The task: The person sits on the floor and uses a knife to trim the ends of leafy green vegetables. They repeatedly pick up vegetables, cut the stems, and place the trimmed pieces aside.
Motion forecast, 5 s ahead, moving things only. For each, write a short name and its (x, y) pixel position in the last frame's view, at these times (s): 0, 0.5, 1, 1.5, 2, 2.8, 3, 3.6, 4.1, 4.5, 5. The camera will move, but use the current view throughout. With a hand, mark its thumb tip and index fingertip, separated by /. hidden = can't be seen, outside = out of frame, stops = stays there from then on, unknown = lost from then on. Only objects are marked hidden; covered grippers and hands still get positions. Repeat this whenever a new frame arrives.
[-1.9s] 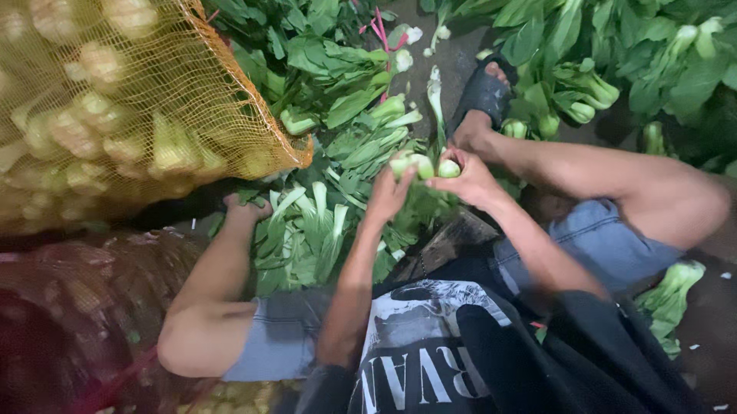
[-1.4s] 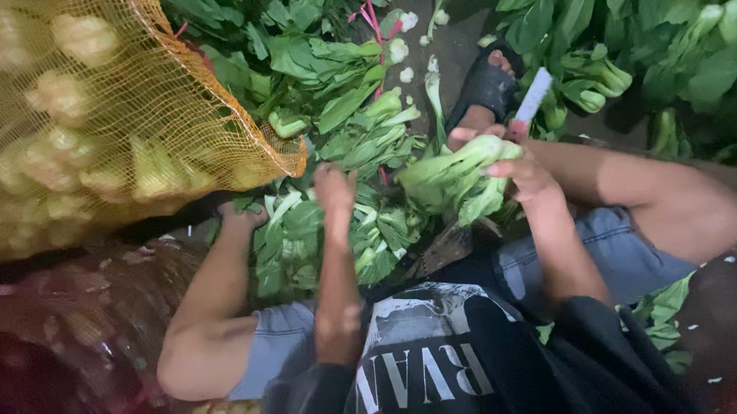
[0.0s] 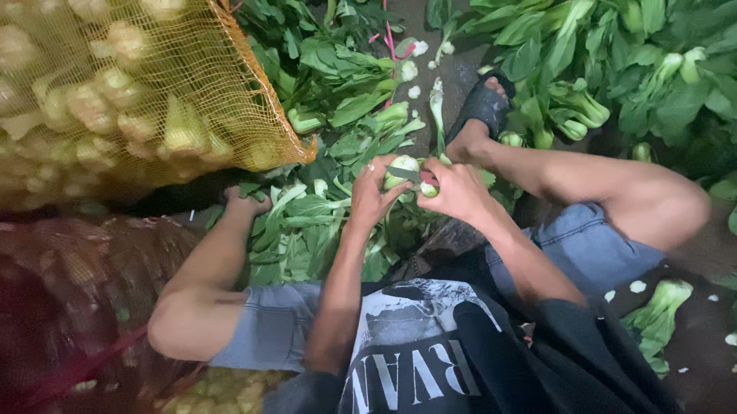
knife with red handle: (411, 175) hidden hidden hidden hidden (413, 169) (413, 168) (547, 124) (722, 66) (603, 85) (447, 147)
small bok choy: (428, 190) (446, 174) (450, 169) (420, 197) hidden hidden hidden hidden hidden hidden hidden
small bok choy: (400, 171) (427, 173) (430, 172) (400, 187) hidden hidden hidden hidden hidden hidden hidden
bok choy head: (378, 125) (378, 125) (378, 125) (378, 125) (382, 132) (392, 161) (393, 162) (394, 202) hidden hidden hidden
small bok choy: hidden hidden hidden hidden hidden hidden hidden hidden hidden (360, 114) (375, 162)
left hand: (409, 185)/(396, 158) (375, 180)/(356, 164) (369, 173)/(367, 162) (345, 165)/(364, 159) (405, 129)/(395, 99) (416, 179)/(405, 152) (418, 184)/(409, 155) (378, 149)/(387, 145) (392, 68)/(388, 41) (376, 123)/(373, 90) (382, 171)/(375, 147)
right hand: (421, 193)/(427, 171) (434, 182)/(439, 166) (427, 167)/(435, 150) (431, 167)/(437, 158) unknown

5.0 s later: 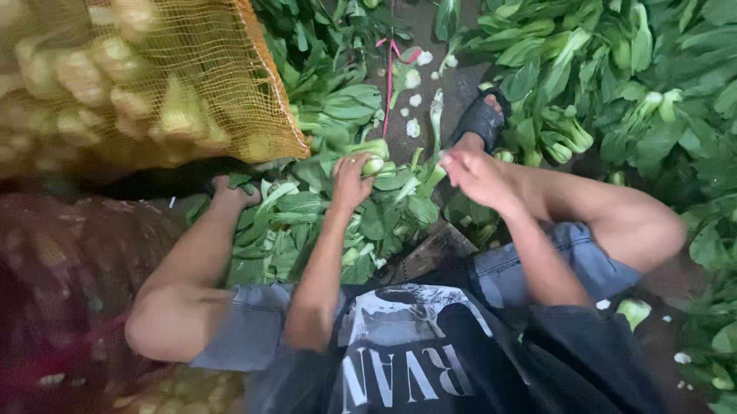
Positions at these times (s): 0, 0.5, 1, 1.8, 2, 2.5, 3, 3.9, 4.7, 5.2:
knife with red handle: (446, 161) (400, 175) hidden hidden hidden (394, 173) (434, 157) (560, 121) (411, 178) (508, 133)
small bok choy: (371, 168) (389, 169) (415, 181) (446, 172) (418, 178) (413, 184) (427, 170) (510, 170) (424, 189) (453, 189)
bok choy head: (364, 151) (364, 151) (364, 151) (373, 154) (369, 152) (392, 165) (401, 184) (480, 158) (402, 173) (427, 190)
left hand: (376, 177)/(372, 153) (404, 182)/(392, 158) (380, 167)/(388, 165) (385, 172)/(359, 144) (390, 171)/(364, 143) (404, 183)/(392, 156) (360, 156)/(365, 150) (379, 204)/(378, 180) (403, 191)/(395, 161) (351, 153)/(364, 156)
right hand: (446, 158)/(443, 166) (422, 163)/(420, 178) (420, 179)/(421, 167) (435, 178)/(443, 168) (411, 183)/(421, 172) (411, 181)/(419, 172) (412, 179)/(422, 157) (504, 166)/(498, 129) (416, 193)/(420, 162) (436, 193)/(431, 169)

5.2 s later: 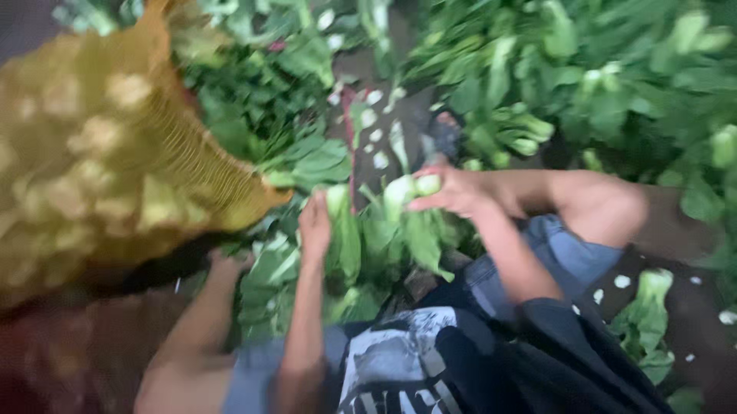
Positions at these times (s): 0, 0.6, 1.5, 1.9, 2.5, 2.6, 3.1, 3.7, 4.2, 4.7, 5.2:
knife with red handle: (461, 137) (557, 55) (551, 81) hidden hidden hidden hidden (363, 185) (383, 167) (419, 153) (460, 138)
small bok choy: (427, 201) (484, 105) hidden hidden hidden hidden hidden hidden hidden hidden hidden
bok choy head: (395, 209) (454, 95) hidden hidden hidden hidden hidden hidden hidden hidden hidden
bok choy head: hidden hidden (338, 193) (347, 183) (341, 194) (343, 194) (349, 183) (354, 181) (362, 190) (389, 239) (416, 156)
left hand: (325, 194)/(339, 194) (320, 223)/(318, 225) (309, 200)/(320, 178) (368, 221)/(367, 189) (307, 187)/(289, 183) (324, 183)/(309, 181) (364, 186)/(343, 168) (375, 189)/(359, 176) (374, 196)/(360, 178) (330, 207)/(331, 202) (324, 222)/(305, 224)
right hand: (412, 210)/(402, 188) (412, 170)/(414, 158) (422, 144)/(421, 143) (360, 192)/(365, 179) (349, 187)/(348, 186) (349, 199)/(345, 197) (402, 164)/(394, 149) (373, 164)/(387, 176) (391, 150)/(400, 167) (369, 218)/(377, 214) (432, 142)/(429, 130)

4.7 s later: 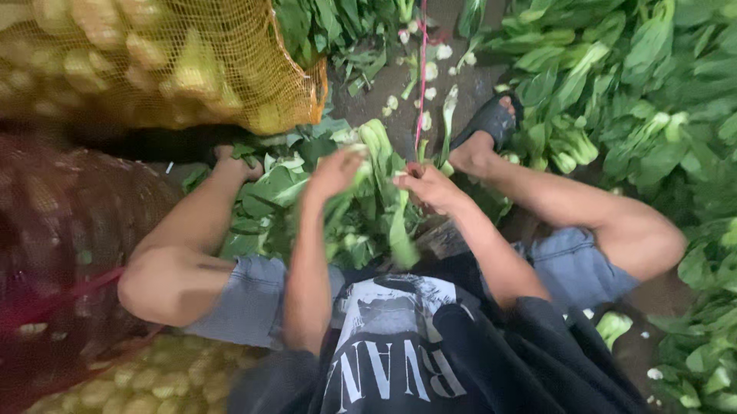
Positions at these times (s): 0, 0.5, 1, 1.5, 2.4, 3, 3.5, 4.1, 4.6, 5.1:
knife with red handle: (473, 139) (521, 141) (573, 143) (433, 145) (587, 167) (678, 180) (667, 192) (645, 168) (597, 128) (495, 138)
bok choy head: (401, 209) (471, 141) hidden hidden hidden hidden hidden hidden hidden hidden
bok choy head: (378, 149) (378, 149) (371, 135) (375, 146) (459, 140) hidden hidden hidden hidden hidden
large bok choy head: hidden hidden hidden hidden hidden hidden hidden (405, 131) (421, 173) (402, 161)
left hand: (357, 156)/(357, 152) (341, 168)/(320, 163) (399, 140)/(368, 132) (424, 166)/(414, 122) (373, 159)/(356, 157) (308, 29)/outside (313, 64)/(318, 21) (375, 132)/(359, 118) (422, 163)/(410, 143) (415, 183)/(390, 143)
right hand: (392, 183)/(398, 182) (498, 134)/(497, 120) (554, 148)/(533, 154) (462, 127)/(463, 145) (455, 155)/(463, 134) (441, 164)/(448, 156) (440, 166)/(448, 161) (502, 124)/(504, 129) (590, 115)/(577, 120) (495, 138)/(489, 160)

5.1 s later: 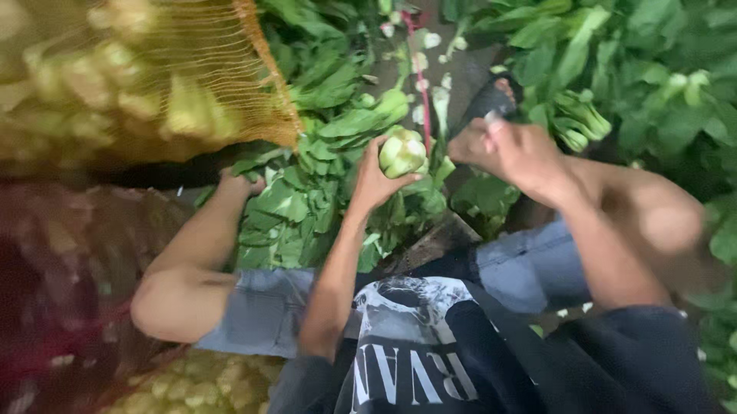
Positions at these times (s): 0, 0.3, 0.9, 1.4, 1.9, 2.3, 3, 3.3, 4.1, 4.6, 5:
knife with red handle: (493, 123) (402, 164) (419, 143) (406, 142) (394, 140) (472, 120) (667, 68) (540, 138) (452, 127) (450, 148) (419, 168)
large bok choy head: (402, 155) (386, 148) (391, 156) (385, 175) (402, 211) (420, 225) hidden hidden hidden hidden hidden
bok choy head: hidden hidden hidden hidden hidden (414, 149) (412, 162) (404, 170) (409, 151) (391, 152) (402, 159)
left hand: (417, 177)/(388, 138) (408, 173)/(377, 127) (411, 182)/(382, 141) (365, 171)/(366, 152) (352, 165)/(360, 149) (318, 156)/(308, 144) (427, 157)/(410, 138) (408, 158)/(402, 150) (415, 168)/(399, 149) (421, 166)/(400, 132) (429, 178)/(415, 144)
right hand: (492, 124)/(489, 146) (433, 140)/(432, 157) (447, 122)/(457, 140) (383, 189)/(387, 147) (399, 170)/(390, 179) (413, 192)/(402, 201) (653, 76)/(627, 77) (540, 122)/(527, 125) (442, 139)/(433, 140) (445, 155)/(440, 151) (439, 145)/(447, 163)

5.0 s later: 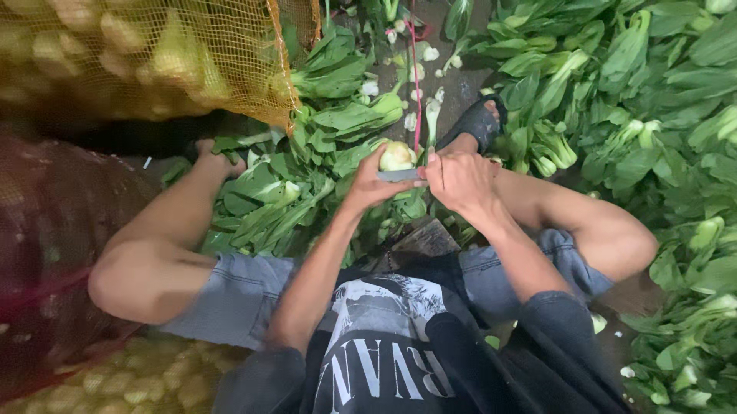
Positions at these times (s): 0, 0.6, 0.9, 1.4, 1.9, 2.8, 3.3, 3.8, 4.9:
knife with red handle: (409, 175) (452, 139) (470, 125) (569, 118) (418, 155) (436, 143) (482, 144) (703, 26) hidden
bok choy head: (397, 162) (398, 180) (416, 179) (507, 172) (437, 176) (422, 209) (441, 213) hidden hidden
bok choy head: hidden hidden hidden (400, 186) (386, 156) (391, 198) (406, 191) hidden hidden
small bok choy: hidden hidden hidden (358, 168) hidden hidden (372, 157) (393, 135) (394, 187)
left hand: (416, 185)/(405, 152) (402, 172)/(400, 153) (339, 146)/(347, 148) (402, 197)/(391, 166) (403, 173)/(390, 144) (367, 142)/(382, 142) (379, 169)/(369, 144) (411, 148)/(404, 131) (384, 152)/(395, 137)
right hand: (432, 154)/(435, 173) (428, 171)/(427, 152) (446, 166)/(453, 140) (516, 169)/(524, 132) (428, 191)/(442, 163) (423, 183)/(420, 164) (460, 188)/(446, 176) outside (396, 188)/(407, 166)

